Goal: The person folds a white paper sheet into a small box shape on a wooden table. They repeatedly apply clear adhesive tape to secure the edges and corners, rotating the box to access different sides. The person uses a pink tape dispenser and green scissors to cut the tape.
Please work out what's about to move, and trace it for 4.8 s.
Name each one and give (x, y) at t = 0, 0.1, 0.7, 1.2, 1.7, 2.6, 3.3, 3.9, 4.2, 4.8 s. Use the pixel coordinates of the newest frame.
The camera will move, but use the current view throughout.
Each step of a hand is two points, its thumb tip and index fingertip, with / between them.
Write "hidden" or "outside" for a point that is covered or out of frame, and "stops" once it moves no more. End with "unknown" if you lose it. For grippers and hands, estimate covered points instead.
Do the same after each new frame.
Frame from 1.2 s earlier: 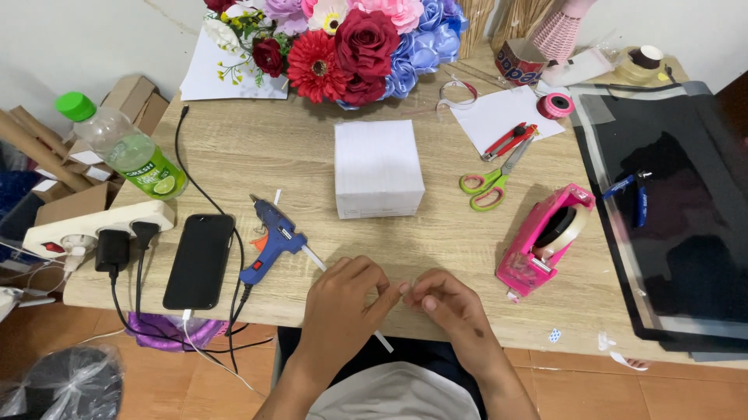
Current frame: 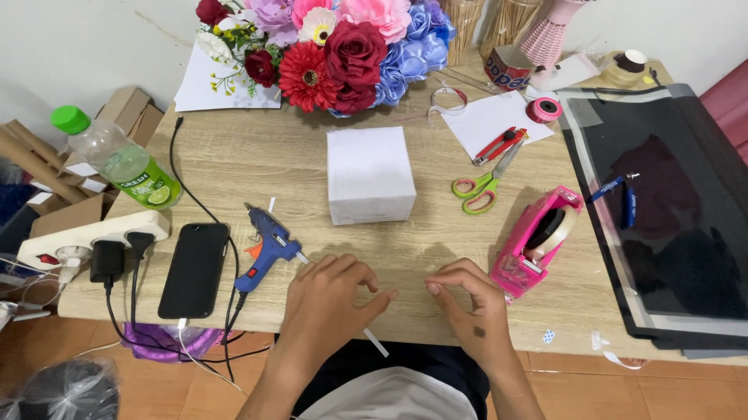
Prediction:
strip of clear tape: (411, 286) (420, 286) (427, 283) (405, 220) (403, 194) (404, 195) (403, 209) (391, 220) hidden hidden
left hand: (394, 293)/(368, 294) (369, 288)/(342, 285) (404, 292)/(404, 292) (376, 234)/(381, 223) (385, 203)/(388, 186) (386, 201)/(386, 187) (403, 213)/(379, 189) (392, 226)/(376, 204) (394, 233)/(376, 218) (386, 224)/(368, 221)
right hand: (429, 285)/(424, 282) (435, 286)/(432, 290) (446, 279)/(449, 282) (427, 217)/(424, 213) (430, 198)/(425, 188) (428, 190)/(422, 186) (413, 203)/(408, 197) (392, 213)/(422, 184) (391, 224)/(401, 184) (414, 206)/(427, 167)

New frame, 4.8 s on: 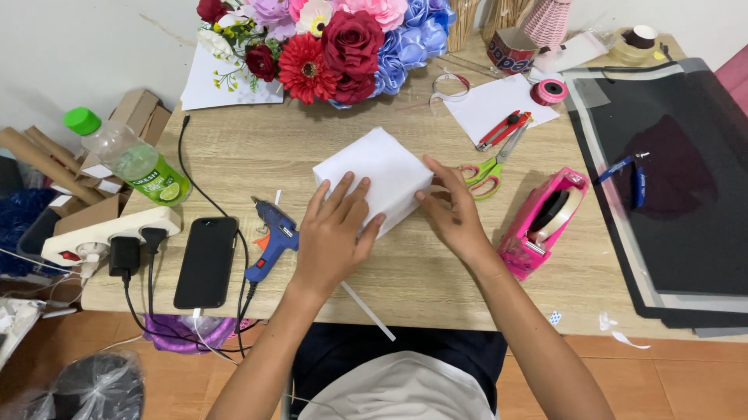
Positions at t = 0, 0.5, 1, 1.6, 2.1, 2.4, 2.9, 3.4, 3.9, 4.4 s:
white paper box: (374, 181) (375, 195) (384, 183) (381, 191) (382, 188) (381, 175) (384, 167) (386, 170) (388, 181) (388, 181)
green-handled scissors: (493, 163) (493, 163) (493, 163) (493, 163) (493, 163) (495, 167) (463, 227) (468, 251) (484, 283) (423, 315)
left hand: (387, 214)/(370, 212) (368, 223)/(355, 213) (363, 223)/(331, 177) (412, 238)/(403, 227) (417, 218)/(416, 223) (380, 222)/(388, 186) (403, 216)/(390, 190) (380, 210)/(380, 207) (370, 214)/(375, 223) (368, 217)/(372, 192)
right hand: (415, 196)/(427, 157) (412, 211)/(412, 185) (428, 214)/(439, 185) (428, 224)/(429, 183) (438, 219)/(438, 177) (452, 206)/(460, 184) (452, 257)/(463, 225) (468, 283)/(483, 250) (494, 330)/(490, 284) (436, 363)/(420, 319)

